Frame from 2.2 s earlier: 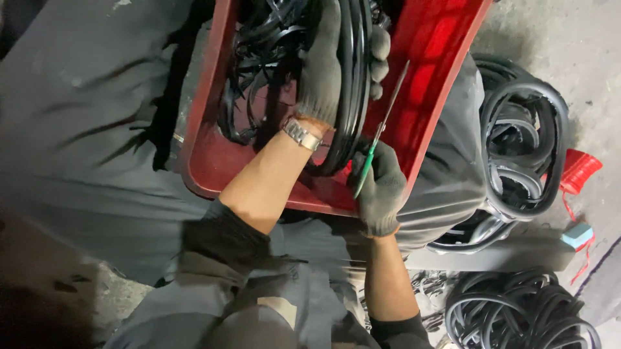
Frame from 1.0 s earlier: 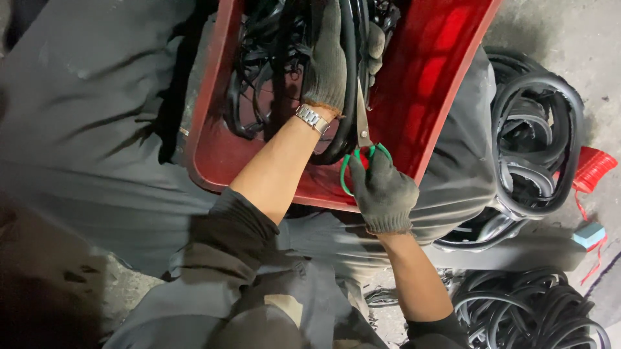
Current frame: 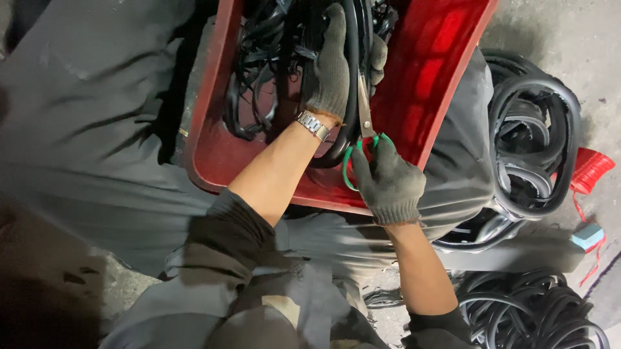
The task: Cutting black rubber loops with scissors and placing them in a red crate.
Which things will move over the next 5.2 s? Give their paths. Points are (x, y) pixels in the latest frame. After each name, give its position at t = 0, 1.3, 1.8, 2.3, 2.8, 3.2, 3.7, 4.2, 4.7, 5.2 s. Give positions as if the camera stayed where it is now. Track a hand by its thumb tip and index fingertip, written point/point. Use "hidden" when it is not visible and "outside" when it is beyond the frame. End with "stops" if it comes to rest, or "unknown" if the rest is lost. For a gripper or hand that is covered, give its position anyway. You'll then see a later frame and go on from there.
green-handled scissors: (367, 127) (407, 153) (371, 152) (374, 149) (373, 143) (400, 108) (379, 160) (371, 131) (370, 124) (376, 123)
black rubber loop: (351, 70) (356, 72) (356, 73) (359, 73) (360, 74) (375, 76) (363, 75) stops
left hand: (334, 10)/(376, 58) (341, 13)/(382, 15) (340, 19)/(381, 37) (348, 21)/(381, 43) (352, 25)/(381, 62) (370, 47)/(402, 37) (353, 26)/(389, 14) (355, 37)/(391, 35) (356, 35)/(389, 25) (359, 37)/(387, 61)
right hand: (354, 150)/(377, 140) (393, 174)/(400, 171) (364, 175)/(381, 163) (364, 170)/(380, 163) (362, 165)/(379, 160) (389, 135)/(403, 133) (371, 182)/(390, 167) (356, 150)/(379, 145) (354, 145)/(383, 136) (361, 148)/(383, 146)

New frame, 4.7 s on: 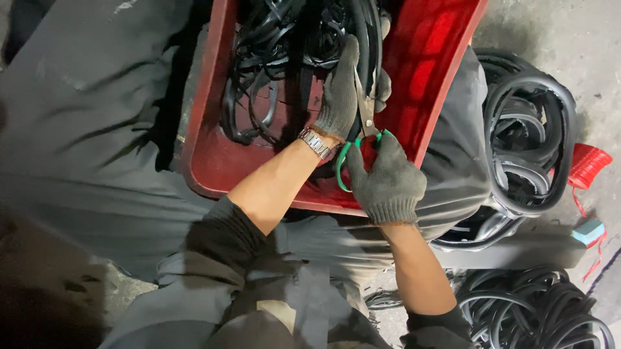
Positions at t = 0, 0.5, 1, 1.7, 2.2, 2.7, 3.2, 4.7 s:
green-handled scissors: (368, 126) (373, 125) (377, 151) (387, 129) (368, 135) (371, 143) (368, 126) (380, 113)
black rubber loop: (361, 76) (363, 79) (366, 80) (371, 82) (347, 84) (371, 70) (369, 72) (369, 76)
left hand: (352, 39)/(384, 29) (356, 40)/(383, 64) (358, 42)/(391, 39) (366, 48)/(387, 76) (330, 22)/(376, 22) (359, 25)/(403, 39) (359, 40)/(398, 40) (363, 49)/(398, 51)
right hand: (352, 148)/(381, 138) (359, 150)/(380, 148) (365, 172)/(380, 167) (375, 152)/(392, 153) (363, 158)/(377, 158) (353, 163)/(374, 155) (350, 146)/(378, 145) (366, 138)/(387, 139)

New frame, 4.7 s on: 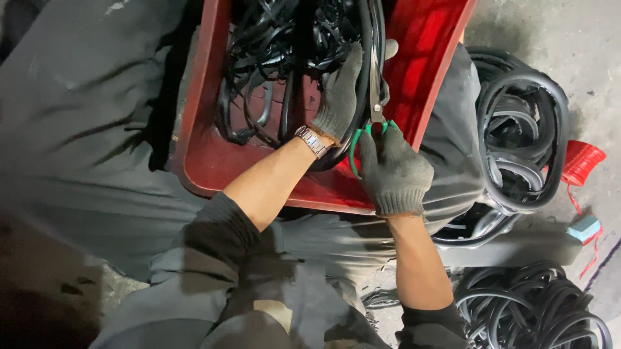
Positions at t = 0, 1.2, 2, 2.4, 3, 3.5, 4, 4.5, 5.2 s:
green-handled scissors: (376, 111) (366, 128) (349, 148) (367, 164) (358, 156) (357, 153) (359, 143) (363, 135) (417, 101)
black rubber loop: (365, 74) (358, 73) (335, 82) (345, 62) (347, 66) (347, 67) (348, 68) (352, 70) (359, 73)
left hand: (359, 46)/(393, 48) (345, 39)/(385, 35) (302, 7)/(361, 5) (317, 12)/(378, 39) (319, 13)/(374, 39) (319, 18)/(379, 15) (325, 24)/(381, 16) (335, 28)/(387, 26) (340, 35)/(397, 43)
right hand: (362, 136)/(384, 136) (351, 151)/(375, 143) (329, 172)/(348, 157) (355, 185)/(373, 170) (348, 176)/(366, 176) (346, 173)/(365, 175) (348, 164)/(369, 168) (352, 156)/(371, 157) (393, 133)/(398, 121)

